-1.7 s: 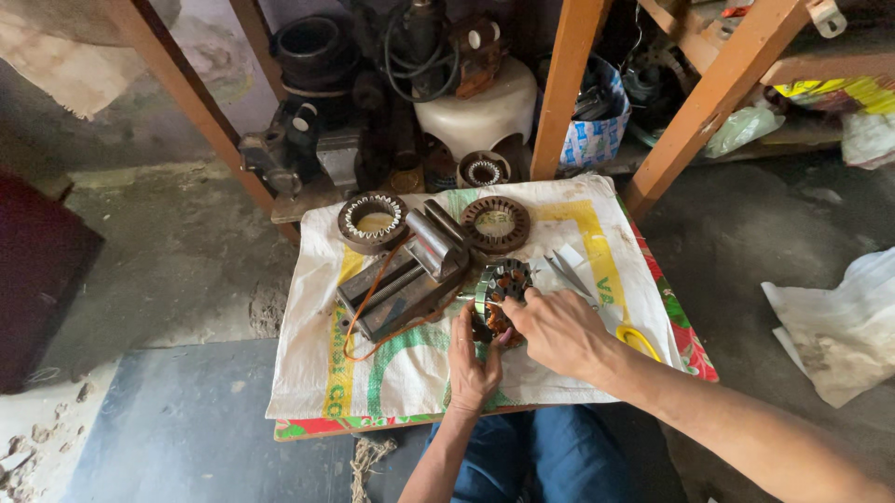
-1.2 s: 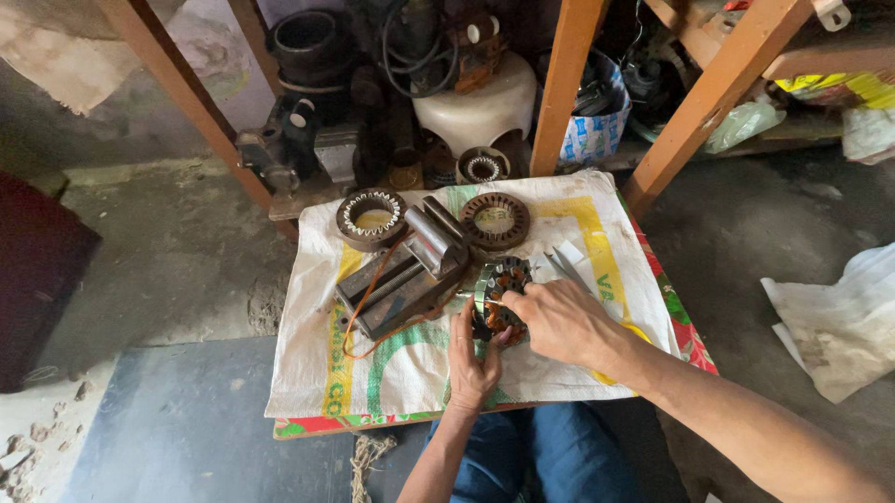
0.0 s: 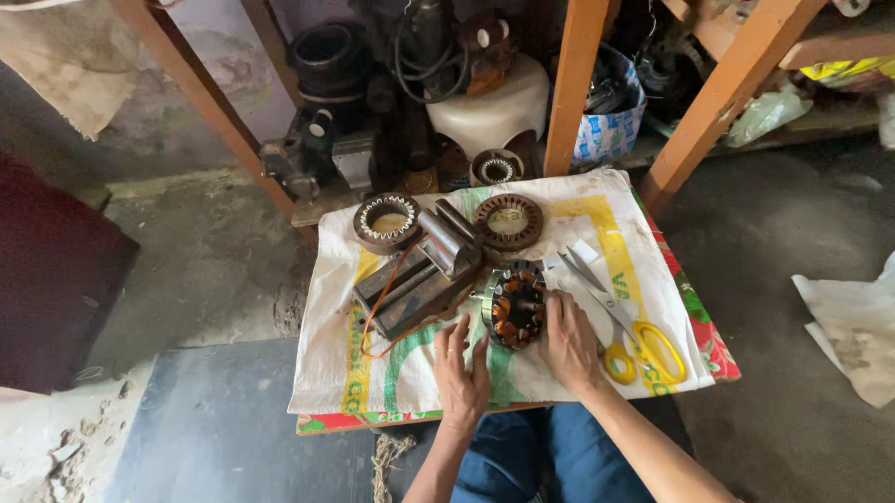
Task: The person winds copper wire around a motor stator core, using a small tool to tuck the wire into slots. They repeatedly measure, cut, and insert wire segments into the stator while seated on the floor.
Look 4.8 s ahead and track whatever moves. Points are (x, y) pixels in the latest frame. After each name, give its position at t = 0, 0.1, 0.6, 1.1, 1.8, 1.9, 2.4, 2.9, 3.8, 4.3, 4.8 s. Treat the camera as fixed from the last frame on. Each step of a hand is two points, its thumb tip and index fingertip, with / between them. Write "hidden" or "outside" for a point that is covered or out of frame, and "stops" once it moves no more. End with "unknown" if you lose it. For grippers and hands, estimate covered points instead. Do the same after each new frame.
copper wire coil: (379, 303) (379, 303) (381, 297) (387, 290) (393, 280) (394, 278) (397, 245) (435, 191) (380, 218) (415, 206) (442, 206)
left hand: (482, 339)/(466, 316) (456, 350)/(444, 329) (371, 323)/(354, 316) (381, 324)/(364, 309) (399, 306)/(376, 298) (393, 304)/(378, 303) (380, 252)/(376, 257) (433, 171)/(420, 176) (371, 186)/(361, 186) (392, 174)/(377, 171) (418, 179)/(400, 170)
right hand: (551, 329)/(548, 293) (547, 334)/(547, 301) (550, 330)/(548, 298) (553, 330)/(551, 296) (552, 332)/(552, 300) (552, 332)/(551, 300) (548, 328)/(548, 302) (549, 332)/(548, 303) (547, 333)/(545, 304) (509, 270)/(514, 248) (456, 178)/(446, 169)

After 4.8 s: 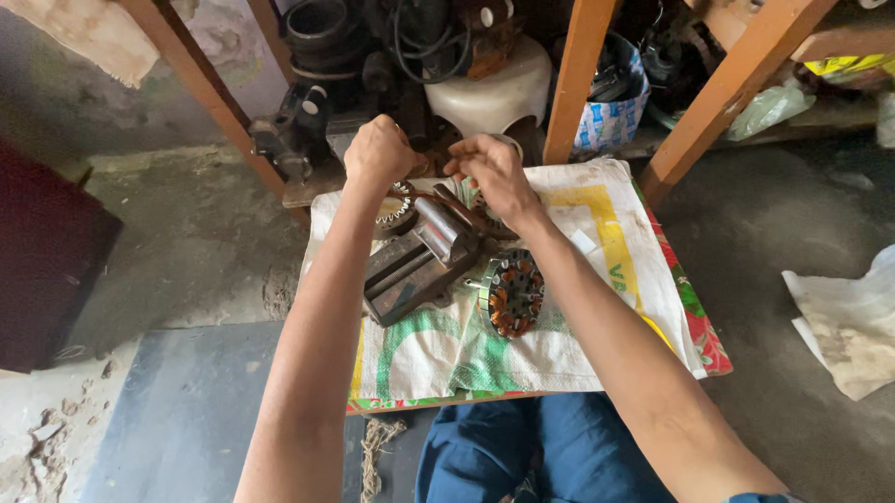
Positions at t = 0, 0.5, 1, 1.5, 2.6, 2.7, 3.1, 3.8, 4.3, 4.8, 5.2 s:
copper wire coil: (445, 189) (429, 163) (470, 130) (479, 141) (505, 119) (507, 121) (592, 144) (629, 226) (608, 244) (602, 265) (583, 289)
left hand: (421, 160)/(402, 150) (447, 133)/(414, 123) (402, 187)/(372, 176) (465, 194)/(433, 185) (452, 194)/(428, 189) (450, 194)/(422, 187) (478, 176)/(480, 169) (577, 218)/(583, 222) (544, 223)/(557, 242) (548, 264)/(562, 242) (550, 275)/(567, 261)
right hand: (462, 159)/(451, 149) (416, 185)/(420, 191) (465, 128)/(462, 135) (469, 129)/(468, 136) (489, 75)/(488, 83) (494, 65)/(491, 70) (609, 53)/(603, 61) (598, 273)/(595, 250) (569, 291)/(567, 278) (561, 317)/(566, 288) (588, 285)/(585, 238)

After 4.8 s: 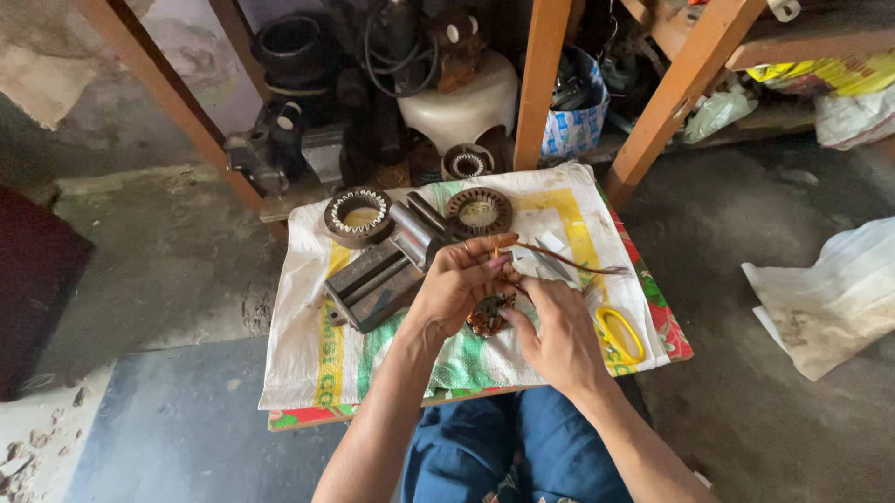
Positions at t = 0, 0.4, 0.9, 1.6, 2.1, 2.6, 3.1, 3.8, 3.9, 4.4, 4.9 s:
copper wire coil: (548, 257) (532, 280) (530, 299) (533, 313) (531, 309) (528, 310) (506, 282) (465, 277) (463, 280) (462, 286) (456, 290)
left hand: (502, 260)/(514, 240) (503, 270)/(519, 257) (502, 281)/(506, 249) (497, 273)/(509, 277) (502, 271)/(514, 274) (480, 265)/(491, 268) (459, 267)/(467, 268) (425, 261)/(436, 263) (421, 267)/(431, 268) (414, 276)/(425, 273) (420, 279)/(429, 275)
right hand: (513, 306)/(516, 279) (535, 275)/(528, 233) (517, 276)/(509, 273) (497, 286)/(486, 259) (468, 257)/(476, 261) (506, 292)/(501, 277) (477, 272)/(482, 268) (477, 297)/(491, 304) (477, 292)/(490, 294) (467, 295)/(471, 288) (473, 299)/(467, 289)

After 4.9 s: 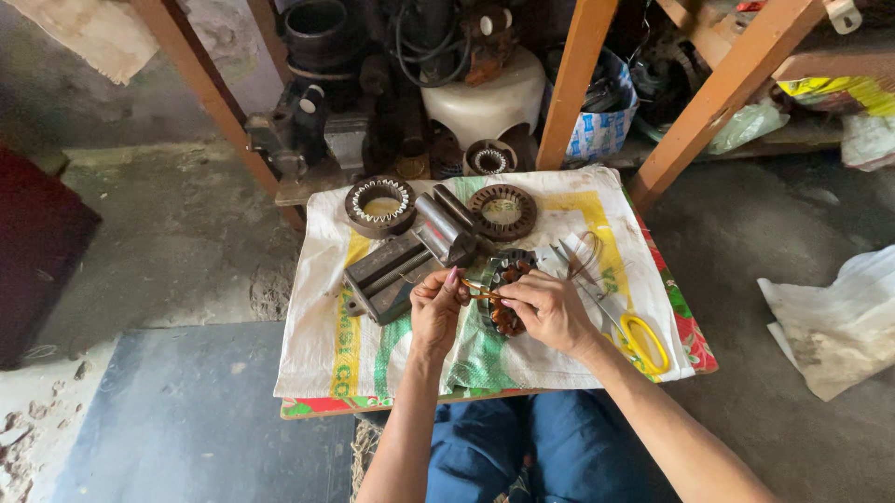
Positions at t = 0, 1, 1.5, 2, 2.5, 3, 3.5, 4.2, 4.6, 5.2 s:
left hand: (451, 276)/(460, 273) (453, 271)/(461, 270) (452, 280)/(460, 269) (466, 300)/(458, 270) (470, 295)/(465, 280) (471, 296)/(464, 281) (473, 301)/(467, 282) (470, 295)/(465, 283) stops

